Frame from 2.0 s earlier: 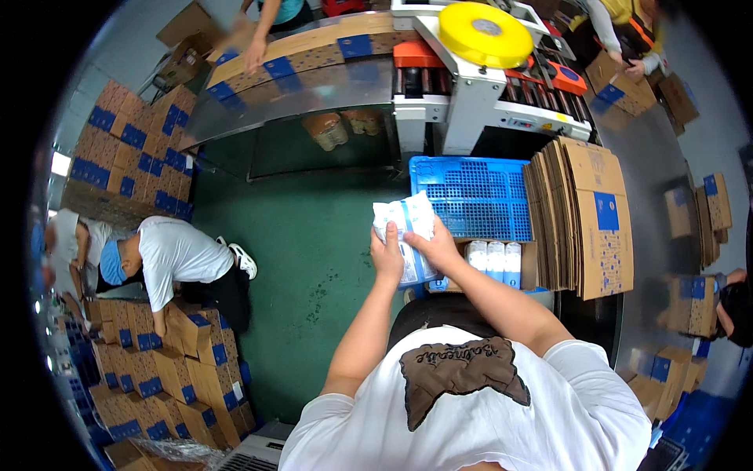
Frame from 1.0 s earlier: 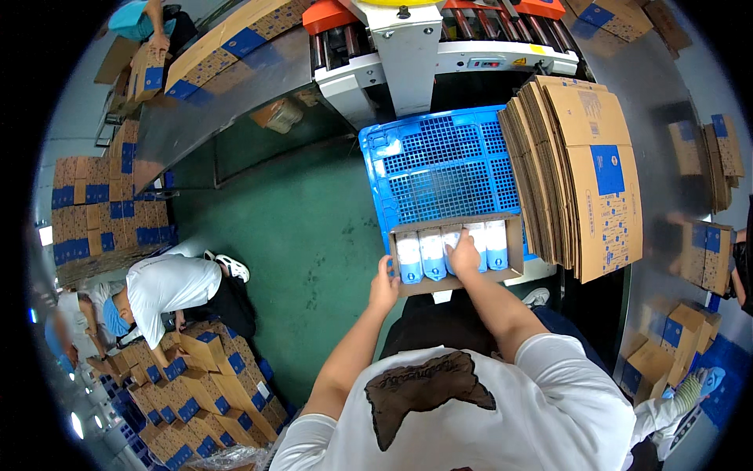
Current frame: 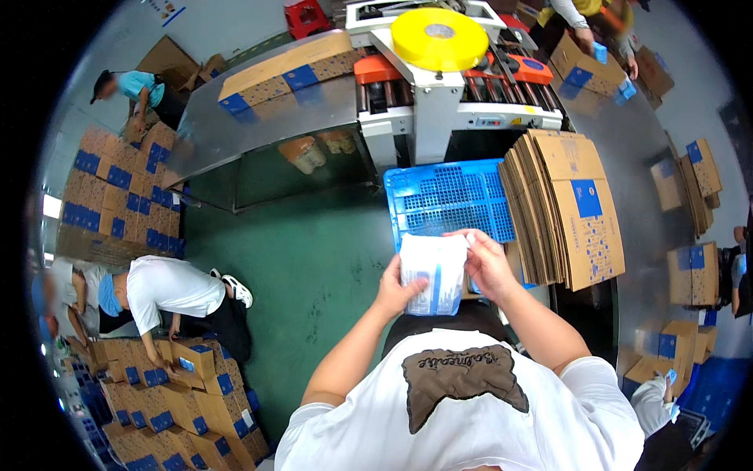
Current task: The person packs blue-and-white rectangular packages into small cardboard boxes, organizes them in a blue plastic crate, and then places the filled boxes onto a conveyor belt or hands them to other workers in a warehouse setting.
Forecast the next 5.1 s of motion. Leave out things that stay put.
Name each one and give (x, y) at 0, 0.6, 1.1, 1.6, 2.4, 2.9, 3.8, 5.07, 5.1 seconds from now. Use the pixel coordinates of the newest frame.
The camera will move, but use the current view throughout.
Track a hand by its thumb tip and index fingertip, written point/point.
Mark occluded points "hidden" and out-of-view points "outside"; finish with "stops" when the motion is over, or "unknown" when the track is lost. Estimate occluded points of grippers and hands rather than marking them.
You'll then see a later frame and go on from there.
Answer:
small open cardboard box: (494, 278) (494, 278) (494, 278) (469, 264) (460, 275) (473, 265) (473, 265) (457, 275) (460, 275)
blue-and-white wipes pack: (432, 274) (346, 274) (472, 269) (465, 263) stops
blue-and-white wipes pack: (480, 263) (480, 263) (480, 263) (480, 263) (474, 272) (456, 265) (355, 286) (482, 267) (482, 267)
left hand: (427, 281)/(413, 249) (335, 263)/(341, 255) (409, 285)/(402, 278) (415, 317)/(415, 312) (413, 320)/(414, 315) (444, 291)/(428, 256) (342, 284)/(342, 281) (423, 308)/(415, 290) (423, 308)/(415, 290)
right hand: (464, 245)/(454, 242) (353, 263)/(366, 248) (461, 271)/(476, 258) (454, 276)/(474, 258) (471, 256)/(475, 255) (479, 262)/(479, 261) (360, 289)/(365, 272) (491, 265)/(495, 262) (492, 265)/(495, 262)

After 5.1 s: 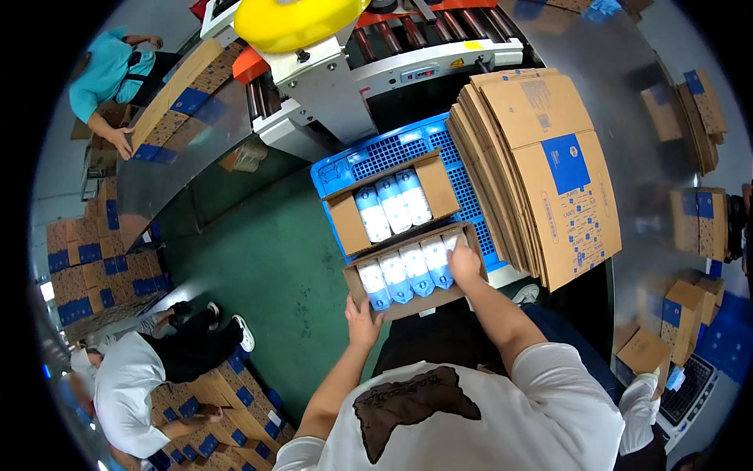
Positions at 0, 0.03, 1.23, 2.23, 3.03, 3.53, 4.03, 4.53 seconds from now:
small open cardboard box: (413, 272) (416, 272) (413, 306) (419, 278) (455, 299) (658, 199) (638, 99) (616, 67)
blue-and-white wipes pack: (395, 277) (395, 277) (395, 277) (395, 277) (409, 301) (662, 167) hidden hidden
blue-and-white wipes pack: (416, 270) (416, 270) (416, 270) (416, 270) (433, 292) (656, 190) hidden hidden
blue-and-white wipes pack: (438, 263) (438, 263) (438, 263) (438, 263) (476, 296) (664, 218) hidden hidden
blue-and-white wipes pack: (454, 247) (456, 248) (328, 307) (461, 257) (506, 295) (672, 247) hidden hidden
left hand: (380, 316)/(368, 298) (381, 316)/(369, 299) (308, 296)/(317, 278) (370, 301)/(359, 291) (341, 314)/(330, 323) (638, 124)/(630, 120) (385, 229)/(368, 223) (364, 245)/(344, 241)
right hand: (455, 249)/(459, 243) (456, 248)/(461, 242) (325, 305)/(337, 278) (459, 269)/(474, 245) (532, 289)/(533, 286) (665, 279)/(662, 273) (644, 141)/(637, 137) (435, 207)/(436, 194)

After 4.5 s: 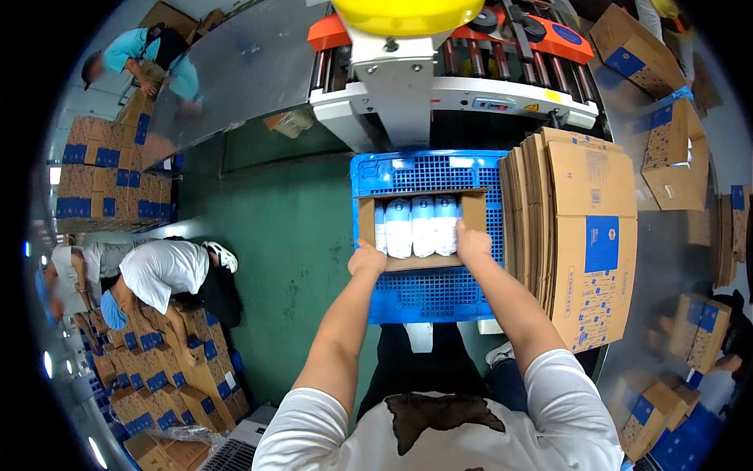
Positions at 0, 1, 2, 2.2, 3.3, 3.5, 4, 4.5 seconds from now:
small open cardboard box: (421, 230) (431, 301) stops
blue-and-white wipes pack: (380, 227) (390, 304) (279, 317) (262, 319) (268, 319) (267, 323) (282, 324) (343, 324)
left hand: (377, 256)/(358, 245) (384, 329)/(387, 327) (279, 326)/(277, 295) (253, 309)/(269, 297) (269, 315)/(273, 304) (267, 317)/(272, 305) (272, 317)/(276, 304) (333, 312)/(338, 303)
right hand: (458, 240)/(462, 227) (392, 272)/(398, 269) (282, 312)/(295, 284) (262, 328)/(270, 288) (267, 311)/(279, 289) (266, 312)/(278, 291) (292, 303)/(299, 291) (347, 315)/(363, 295)

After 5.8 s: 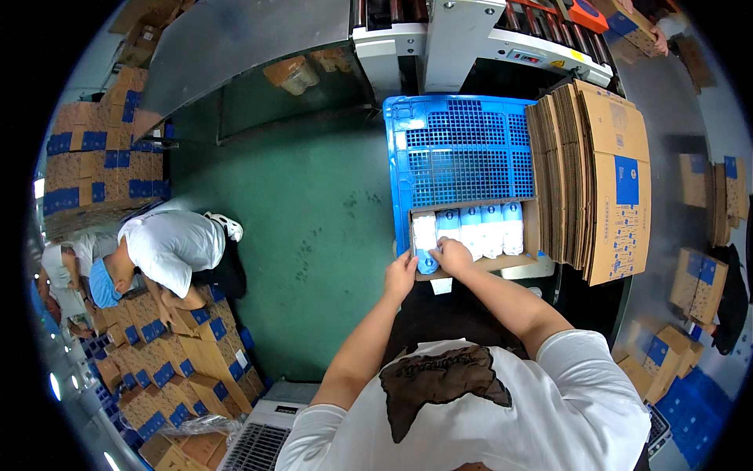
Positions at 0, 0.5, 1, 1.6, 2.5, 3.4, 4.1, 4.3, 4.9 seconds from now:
blue-and-white wipes pack: (448, 230) (447, 233) (456, 248) (396, 251) (414, 227) (504, 217) (390, 245) (378, 250) (325, 271)
left hand: (416, 258)/(409, 252) (417, 260)/(411, 253) (417, 249)/(414, 238) (345, 238)/(365, 222) (389, 200)/(389, 203) (426, 221)/(426, 219) (378, 243)/(390, 222) (376, 267)/(358, 229) (301, 275)/(319, 244)
right hand: (431, 256)/(438, 244) (442, 240)/(450, 241) (449, 267)/(459, 270) (393, 253)/(411, 213) (416, 196)/(412, 198) (501, 216)/(513, 199) (442, 267)/(427, 240) (386, 256)/(393, 202) (324, 283)/(349, 248)

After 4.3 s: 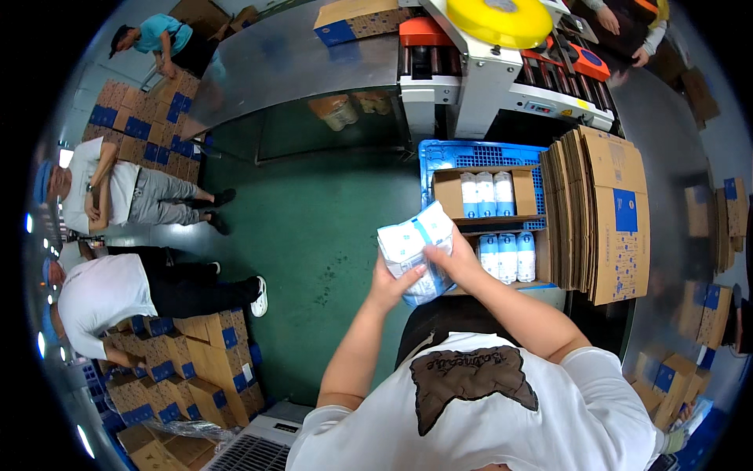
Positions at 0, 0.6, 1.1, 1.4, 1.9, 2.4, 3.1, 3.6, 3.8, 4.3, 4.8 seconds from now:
blue-and-white wipes pack: (419, 252) (303, 274) (488, 223) (526, 215) (516, 219) (517, 230) (477, 250) (474, 252) (474, 257) (475, 286) (475, 286)
blue-and-white wipes pack: (488, 256) (488, 256) (488, 256) (488, 256) (488, 256) (488, 256) (488, 256) (490, 264) (489, 273) (424, 225) (444, 221)
left hand: (417, 265)/(402, 237) (355, 262)/(371, 242) (472, 234)/(454, 223) (518, 233)/(492, 221) (526, 223)/(499, 210) (468, 255)/(467, 256) (453, 280)/(453, 277) (468, 292)/(466, 286) (475, 256)/(476, 259) (422, 198)/(403, 209) (442, 195)/(424, 202)
right hand: (427, 254)/(433, 217) (379, 264)/(399, 243) (489, 237)/(477, 227) (532, 220)/(492, 217) (528, 216)/(492, 211) (515, 244)/(508, 240) (471, 276)/(474, 275) (488, 266)/(495, 271) (503, 267)/(507, 274) (430, 200)/(426, 214) (446, 209)/(449, 208)

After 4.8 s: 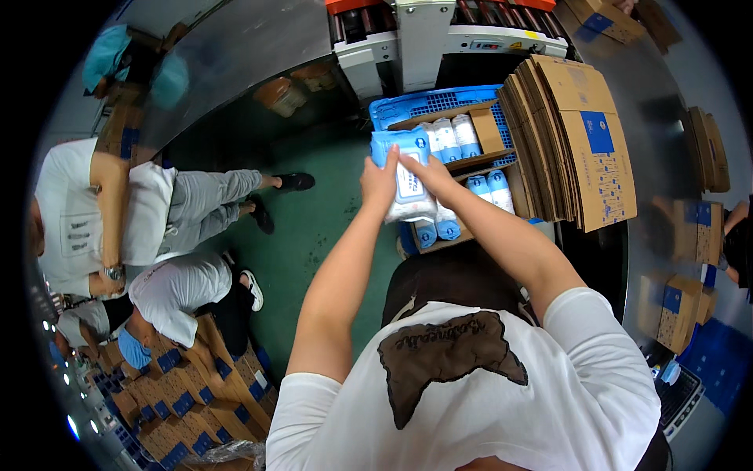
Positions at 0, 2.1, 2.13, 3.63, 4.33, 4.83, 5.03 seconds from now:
blue-and-white wipes pack: (405, 175) (456, 190) (456, 190) hidden hidden (451, 219) (451, 220)
blue-and-white wipes pack: (480, 192) (474, 207) (469, 209) (482, 199) (481, 207) stops
left hand: (395, 149)/(381, 162) (449, 190)/(462, 208) (447, 191)/(460, 206) (483, 183)/(458, 178) (469, 229)/(466, 216) (452, 231)/(461, 219) (455, 231)/(462, 222)
right hand: (403, 162)/(407, 161) (483, 237)/(482, 235) (482, 246)/(479, 244) (488, 188)/(479, 184) (494, 219)/(496, 188) (472, 206)/(492, 194) (480, 218)/(487, 206)

